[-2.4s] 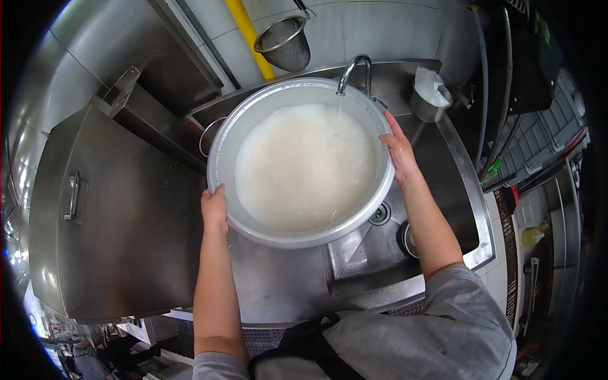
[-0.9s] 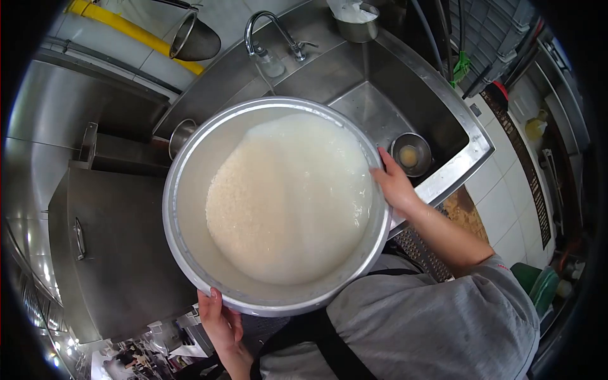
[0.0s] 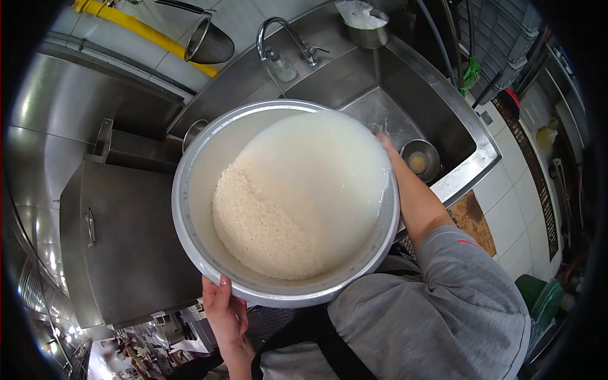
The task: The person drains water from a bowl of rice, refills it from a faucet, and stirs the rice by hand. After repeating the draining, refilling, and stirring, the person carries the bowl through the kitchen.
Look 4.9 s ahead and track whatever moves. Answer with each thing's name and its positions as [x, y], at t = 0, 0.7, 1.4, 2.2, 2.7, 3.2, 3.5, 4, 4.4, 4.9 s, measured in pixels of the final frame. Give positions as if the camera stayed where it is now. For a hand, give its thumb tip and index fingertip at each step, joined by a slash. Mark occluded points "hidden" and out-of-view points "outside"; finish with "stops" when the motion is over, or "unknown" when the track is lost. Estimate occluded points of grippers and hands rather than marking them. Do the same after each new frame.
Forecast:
large metal bowl of rice: [285, 202] [286, 201] [288, 200] [289, 197] [291, 196] [291, 196] [291, 195] [286, 195] [277, 193] [282, 197]
left hand: [221, 272]/[217, 254] [230, 278]/[223, 250] [240, 280]/[228, 248] [234, 278]/[235, 240] [239, 277]/[241, 236] [240, 275]/[241, 232] [239, 276]/[240, 233] [229, 270]/[227, 258] [228, 261]/[228, 253] [227, 273]/[208, 274]
right hand: [368, 129]/[362, 134] [372, 134]/[369, 138] [375, 139]/[369, 141] [370, 147]/[362, 150] [368, 147]/[359, 149] [368, 143]/[360, 146] [371, 143]/[362, 144] [368, 120]/[353, 121] [322, 114]/[304, 98] [317, 99]/[312, 97]

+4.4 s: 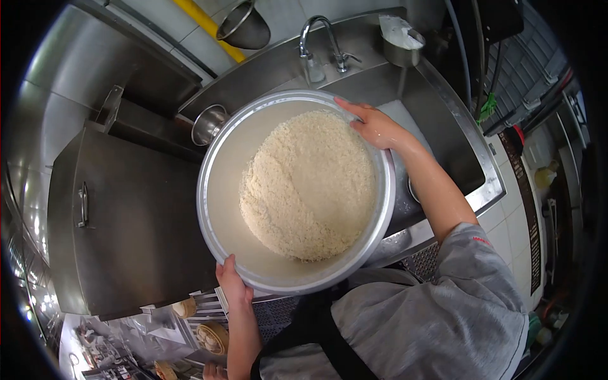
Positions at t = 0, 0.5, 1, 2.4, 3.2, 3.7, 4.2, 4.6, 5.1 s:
large metal bowl of rice: [295, 191] [302, 196] [308, 193] [327, 214] [329, 200] [328, 195] stops
left hand: [232, 253]/[232, 244] [232, 266]/[212, 264] [279, 240]/[274, 247] [284, 239]/[279, 240] [263, 228]/[261, 229] [283, 233]/[275, 234] [290, 237]/[279, 239] [293, 239]/[281, 240] [294, 236]/[282, 235]
right hand: [353, 120]/[337, 100] [352, 105]/[346, 101] [333, 104]/[328, 100] [378, 238]/[388, 228] [367, 238]/[373, 228] [368, 235]/[371, 226] [377, 231]/[375, 223] [378, 226]/[375, 217] [378, 225]/[375, 216]

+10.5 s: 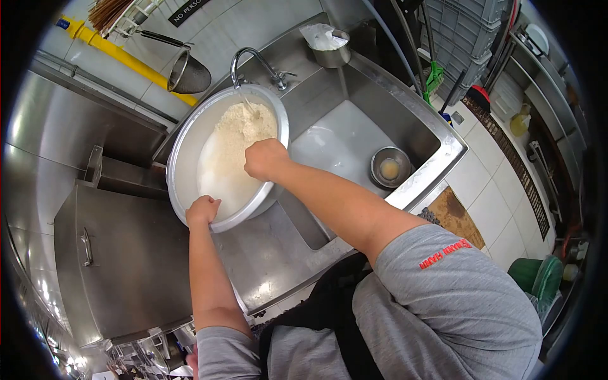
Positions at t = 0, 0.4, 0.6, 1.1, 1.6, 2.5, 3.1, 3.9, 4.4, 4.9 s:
large metal bowl of rice: [228, 159] [228, 159] [227, 159] [229, 147] [230, 141] [230, 140] [230, 140] [229, 141] [229, 138] [226, 145]
left hand: [219, 199]/[213, 204] [218, 200]/[212, 204] [218, 200]/[212, 204] [224, 188]/[217, 172] [254, 137]/[249, 131] [260, 154]/[256, 154] [248, 139]/[243, 142] [265, 170]/[260, 169] [233, 138]/[226, 144] [240, 200]/[246, 194]
right hand: [256, 164]/[260, 164] [255, 164]/[260, 163] [251, 167]/[259, 167] [263, 197]/[269, 177] [267, 186]/[267, 176] [264, 176]/[266, 175] stops

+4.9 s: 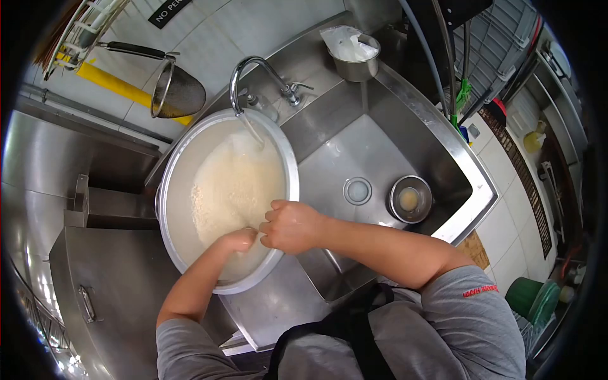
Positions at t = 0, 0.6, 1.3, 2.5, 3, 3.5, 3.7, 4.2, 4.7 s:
large metal bowl of rice: [229, 200] [234, 193] [238, 192] [240, 190] [242, 187] [240, 189] [240, 189] [235, 193] [235, 195]
left hand: [249, 241]/[255, 231] [253, 171]/[253, 170] [275, 177]/[268, 160] [284, 202]/[288, 196] [238, 176]/[238, 165] [275, 183]/[276, 174] [246, 169]/[243, 162] [220, 211]/[218, 210] [290, 222]/[294, 213]
right hand: [283, 239]/[280, 236] [301, 230]/[292, 220] [303, 231]/[292, 219] [300, 228]/[289, 220] [301, 231]/[294, 221] [302, 230]/[292, 222] [302, 231]/[291, 222] [298, 234]/[289, 224] [297, 234]/[286, 225]

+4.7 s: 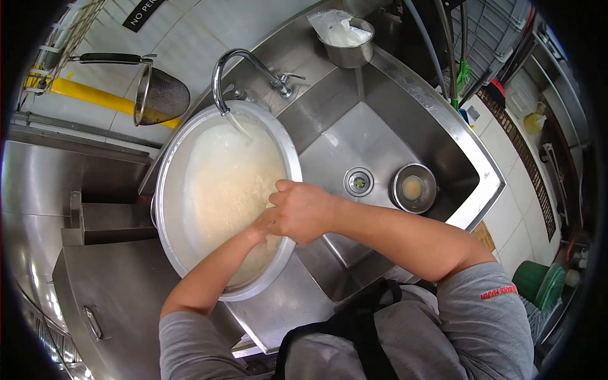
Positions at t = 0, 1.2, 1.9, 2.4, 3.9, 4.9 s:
left hand: [291, 220]/[295, 209] [260, 161]/[246, 145] [222, 222]/[224, 230] [273, 171]/[270, 157] [251, 155]/[248, 152] [226, 194]/[226, 186]

